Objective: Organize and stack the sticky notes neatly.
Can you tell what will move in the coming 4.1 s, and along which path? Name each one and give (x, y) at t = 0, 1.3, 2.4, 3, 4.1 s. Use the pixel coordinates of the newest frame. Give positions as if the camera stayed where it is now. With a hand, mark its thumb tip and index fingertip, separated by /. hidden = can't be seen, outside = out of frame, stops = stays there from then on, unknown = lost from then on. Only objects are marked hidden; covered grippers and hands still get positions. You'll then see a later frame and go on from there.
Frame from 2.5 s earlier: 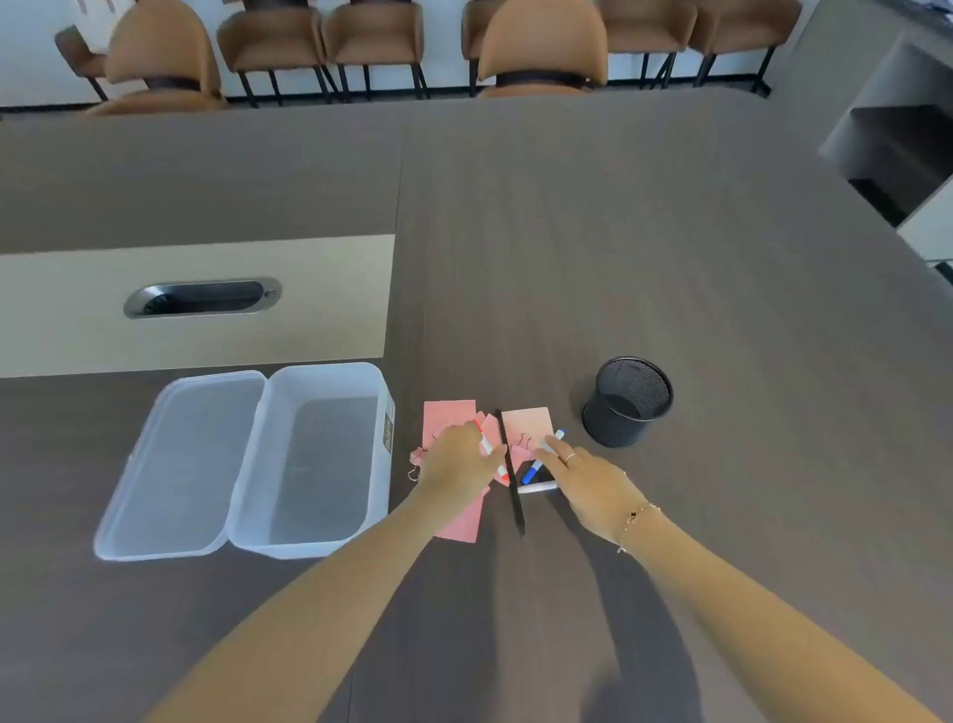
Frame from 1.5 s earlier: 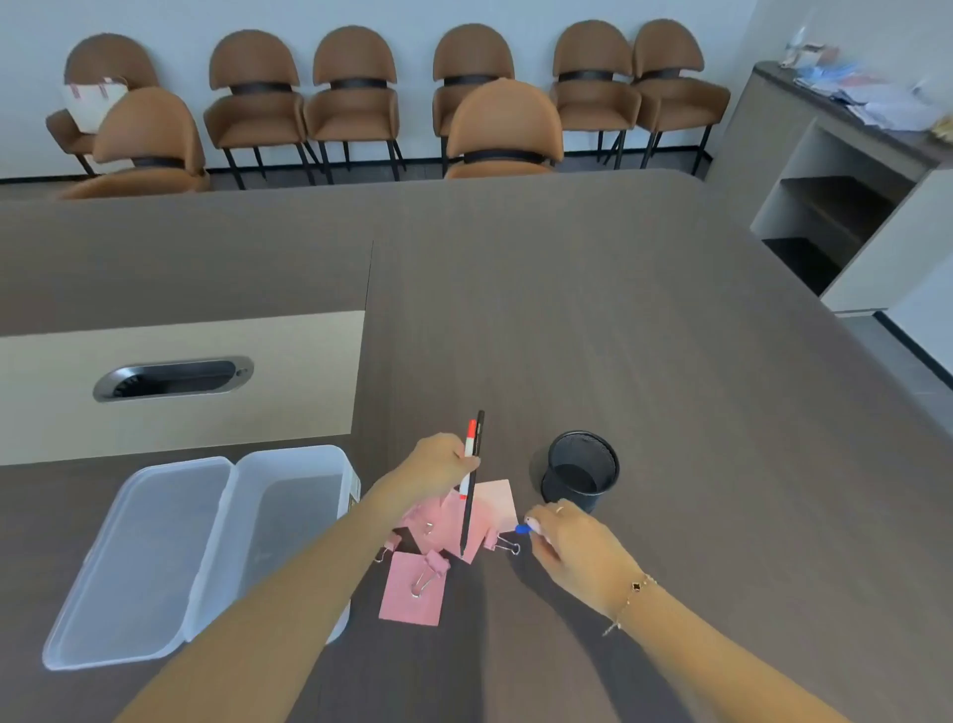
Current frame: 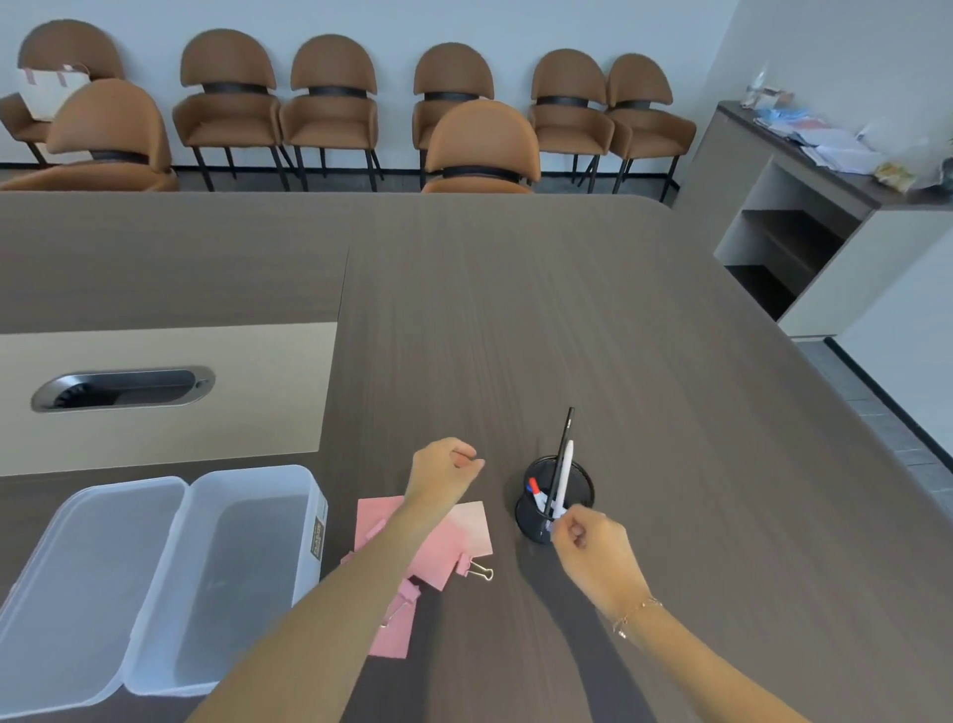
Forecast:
pink sticky notes: (424, 543) (416, 500) (385, 472) (341, 485) (437, 565)
left hand: (481, 462)/(476, 457) (390, 475)/(387, 482) (378, 461)/(375, 457) (327, 477)/(326, 468) (424, 564)/(422, 551)
right hand: (563, 528)/(562, 547) (467, 501)/(475, 493) (401, 628)/(380, 614) (387, 608)/(386, 588) (459, 565)/(447, 550)

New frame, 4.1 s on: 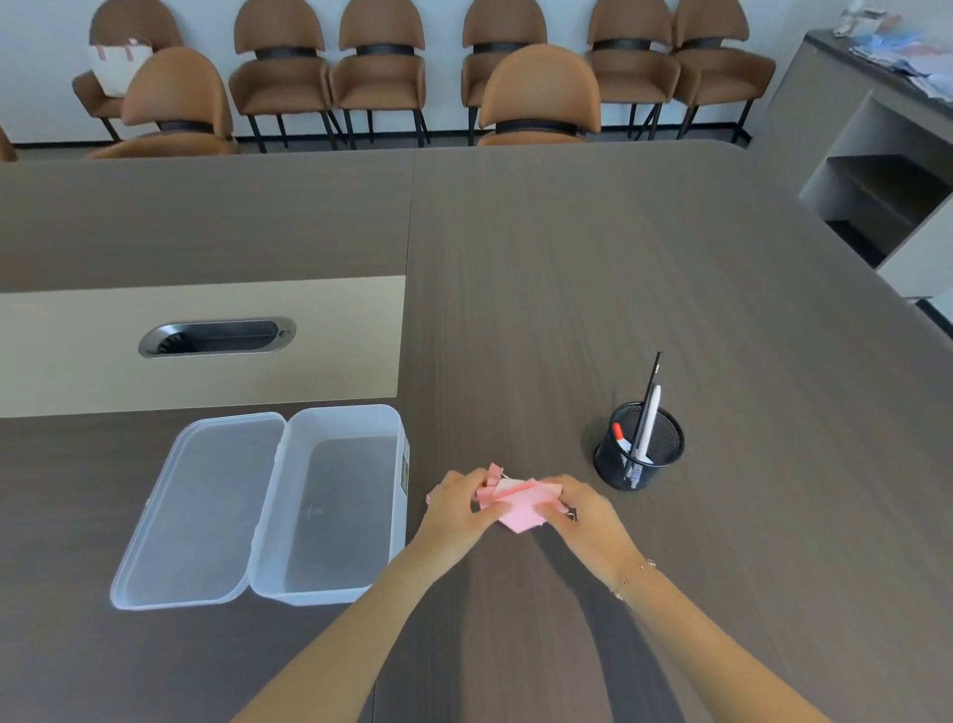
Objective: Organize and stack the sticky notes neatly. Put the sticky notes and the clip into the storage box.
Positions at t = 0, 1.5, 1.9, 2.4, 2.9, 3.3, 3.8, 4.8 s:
pink sticky notes: (520, 502) (512, 523) (475, 454) (368, 453) (380, 456) (371, 458) stops
pink binder clip: (494, 474) (494, 474) (494, 474) (494, 474) (494, 474) (494, 474) (483, 452) (463, 411)
pink binder clip: (495, 501) (495, 501) (495, 501) (495, 501) (495, 501) (495, 501) (509, 487) (506, 456)
pink binder clip: hidden hidden hidden hidden hidden (544, 512) (527, 501) (523, 462)
left hand: (508, 501)/(504, 490) (496, 525)/(494, 513) (460, 450)/(461, 446) (347, 447)/(349, 450) (349, 405)/(349, 401) (468, 505)/(448, 461) (497, 450)/(493, 446) (470, 415)/(460, 415)
right hand: (542, 503)/(530, 489) (527, 533)/(525, 512) (501, 467)/(493, 460) (531, 493)/(506, 489) (543, 500)/(540, 475) (544, 514)/(551, 511) (503, 512)/(516, 485) (508, 473)/(512, 465)

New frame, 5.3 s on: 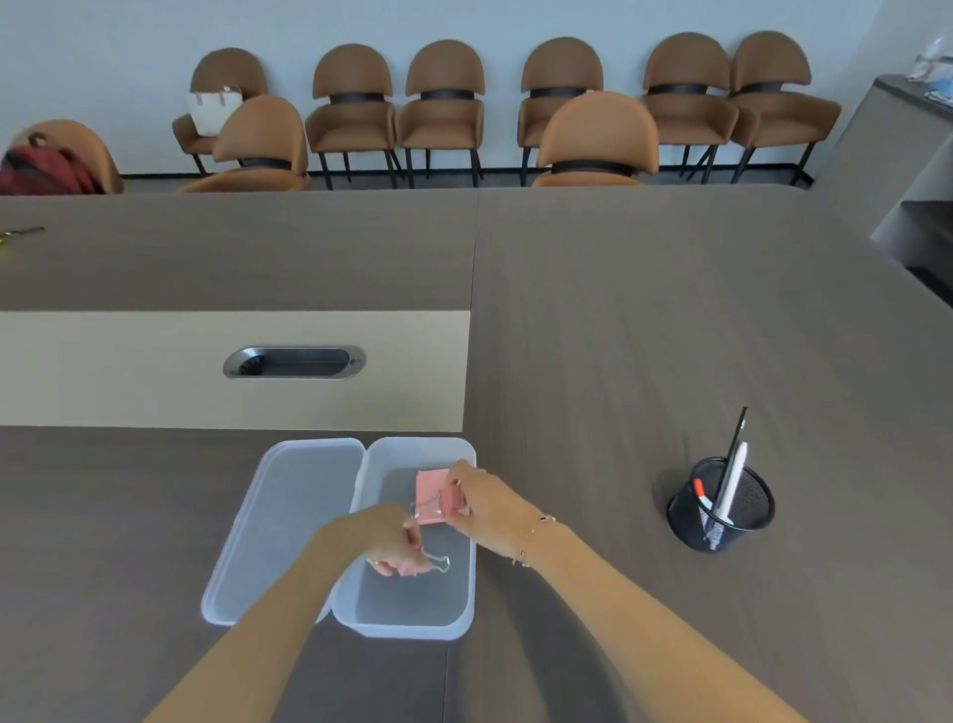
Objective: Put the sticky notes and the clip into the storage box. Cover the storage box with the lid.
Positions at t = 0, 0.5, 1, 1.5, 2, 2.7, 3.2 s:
pink binder clip: (405, 568) (395, 591) (386, 612) (386, 612) (386, 612) hidden hidden
pink binder clip: (426, 564) (407, 608) (400, 591) stops
pink binder clip: (433, 508) (429, 576) (437, 579) stops
pink binder clip: (450, 504) (435, 560) (422, 613) stops
translucent storage box lid: (283, 526) (283, 526) (283, 526) (277, 528) (330, 499) (406, 533) (409, 533)
left hand: (444, 563)/(418, 561) (389, 600)/(388, 609) (299, 455)/(304, 433) (217, 493)/(220, 521) (335, 434)/(353, 443) (445, 526)/(404, 441) (446, 524)/(406, 440)
right hand: (452, 500)/(453, 492) (452, 558)/(437, 546) (460, 511)/(478, 465) (462, 511)/(451, 520) (481, 492)/(463, 513) (446, 517)/(469, 457) (449, 520)/(465, 463)

